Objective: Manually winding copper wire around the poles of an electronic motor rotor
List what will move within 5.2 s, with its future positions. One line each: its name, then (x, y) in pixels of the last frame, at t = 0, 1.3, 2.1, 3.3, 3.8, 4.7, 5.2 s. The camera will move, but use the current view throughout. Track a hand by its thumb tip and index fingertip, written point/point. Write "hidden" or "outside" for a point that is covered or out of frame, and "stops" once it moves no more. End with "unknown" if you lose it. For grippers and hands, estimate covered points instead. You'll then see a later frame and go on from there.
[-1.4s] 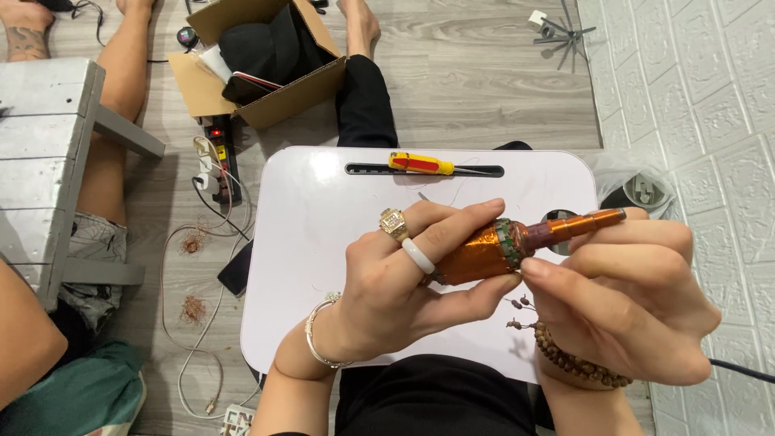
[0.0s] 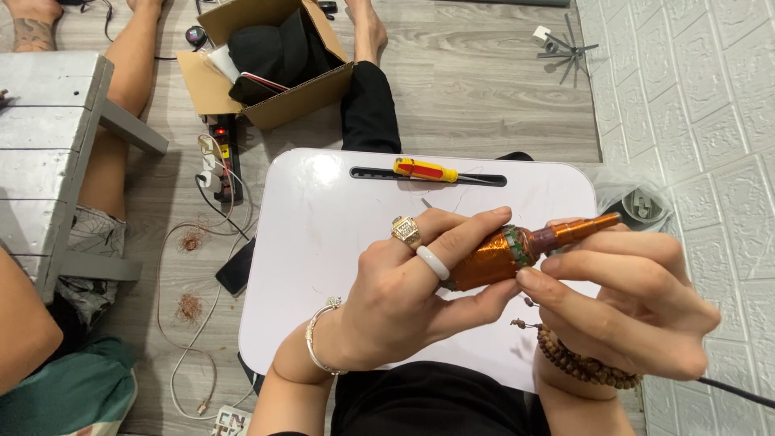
copper-wound motor rotor: (511, 251) (516, 253) (529, 251) (532, 255) (542, 252) (554, 244) (575, 243)
left hand: (510, 289)/(502, 212) (495, 266)/(510, 219) (490, 251)/(490, 204) (524, 289)/(501, 262) (526, 278)/(511, 271) (518, 261)/(524, 246) (527, 233)/(539, 246)
right hand: (513, 288)/(523, 291) (517, 288)/(524, 219) (534, 286)/(533, 217) (541, 281)/(540, 207) (556, 283)/(568, 206) (554, 264)/(586, 191) (592, 254)/(576, 229)

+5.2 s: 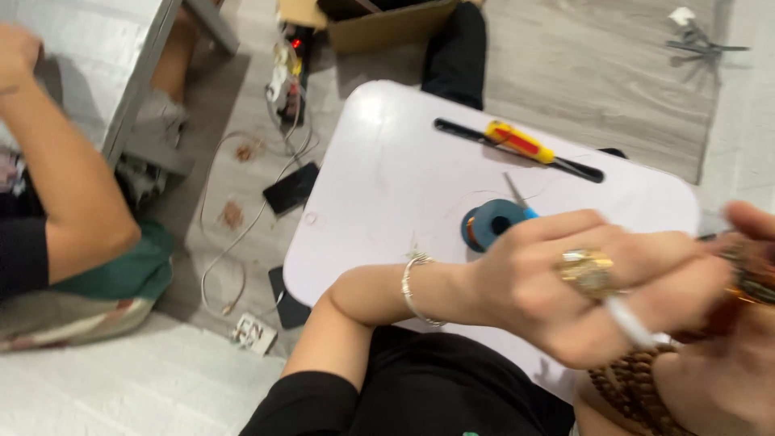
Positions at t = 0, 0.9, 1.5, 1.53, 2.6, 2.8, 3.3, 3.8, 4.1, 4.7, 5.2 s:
copper-wound motor rotor: (739, 276) (709, 245) (694, 245) (696, 245) (726, 260) (727, 255) (692, 245) (697, 262) (696, 276) (707, 272) (693, 254)
left hand: (708, 251)/(721, 270) (658, 238)/(693, 229) (648, 260)/(700, 262) (651, 260)/(701, 263) (686, 305)/(683, 242) (693, 300)/(733, 226) (662, 282)/(708, 220) (651, 289)/(708, 228) (677, 312)/(717, 237) (681, 291)/(711, 218) (681, 272)/(719, 222)
right hand: (736, 292)/(715, 258) (741, 262)/outside (710, 262)/(736, 166) (711, 261)/(735, 166) (713, 289)/outside (711, 292)/outside (686, 302)/(774, 199) (684, 306)/outside (688, 313)/(765, 257) (712, 309)/(736, 319) (683, 273)/(711, 287)

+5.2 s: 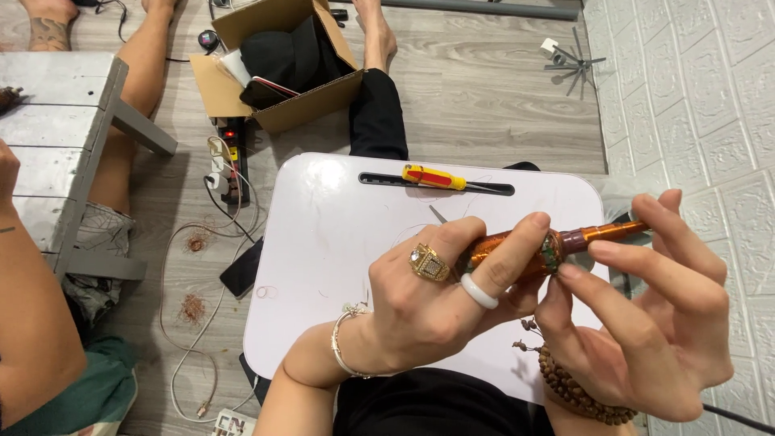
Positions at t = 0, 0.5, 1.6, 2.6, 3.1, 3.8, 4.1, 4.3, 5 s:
copper-wound motor rotor: (542, 249) (541, 245) (545, 245) (552, 245) (548, 236) (540, 226) (542, 231) (531, 216) (524, 220)
left hand: (542, 266)/(539, 223) (534, 260)/(539, 222) (541, 255)/(546, 221) (550, 266)/(549, 226) (548, 255)/(550, 215) (540, 248)/(539, 204) (546, 251)/(541, 207) (524, 237)/(530, 191) (520, 245)/(520, 193)
right hand: (547, 266)/(564, 274) (540, 259)/(557, 270) (541, 263)/(569, 267) (551, 254)/(566, 274) (541, 257)/(574, 265) (547, 248)/(574, 249) (548, 249)/(580, 256) (637, 293)/(671, 294) (529, 246)/(545, 240)

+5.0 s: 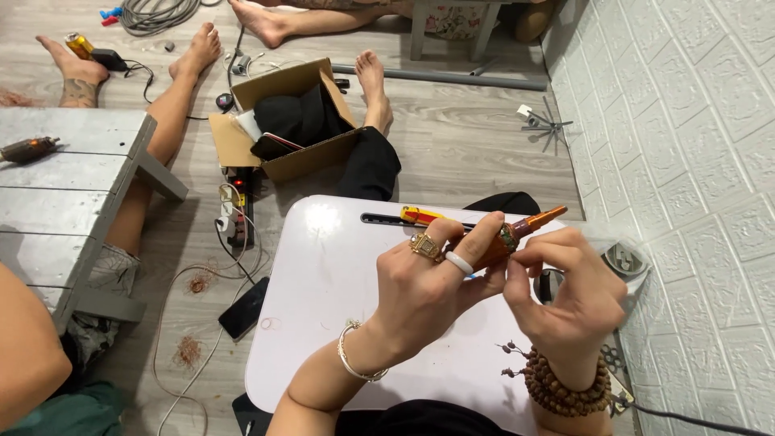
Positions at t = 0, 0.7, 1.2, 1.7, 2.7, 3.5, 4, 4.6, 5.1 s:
copper-wound motor rotor: (503, 240) (469, 224) (485, 214) (472, 217) (431, 259) (426, 245) (418, 244) (405, 242) (424, 256)
left hand: (501, 262)/(496, 216) (477, 247)/(467, 193) (492, 245)/(480, 186) (478, 246)/(456, 217) (433, 271)/(438, 249) (433, 257)/(433, 234) (423, 255)/(423, 233) (411, 262)/(413, 234) (432, 271)/(435, 249)

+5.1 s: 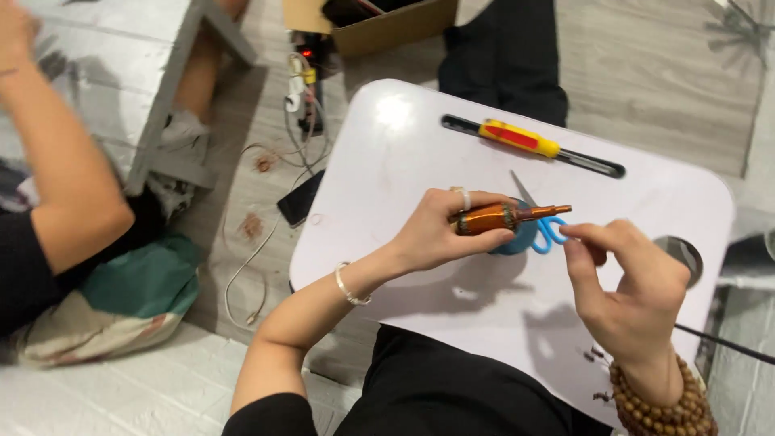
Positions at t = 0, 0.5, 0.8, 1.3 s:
copper-wound motor rotor: (500, 218) (556, 264) (583, 247) (644, 248)
left hand: (507, 239)/(517, 210) (554, 299)/(571, 257) (570, 277)/(604, 239) (618, 276)/(643, 218)
right hand: (569, 242)/(567, 230) (583, 271)/(572, 245) (643, 275)/(687, 228) (674, 293)/(739, 215)

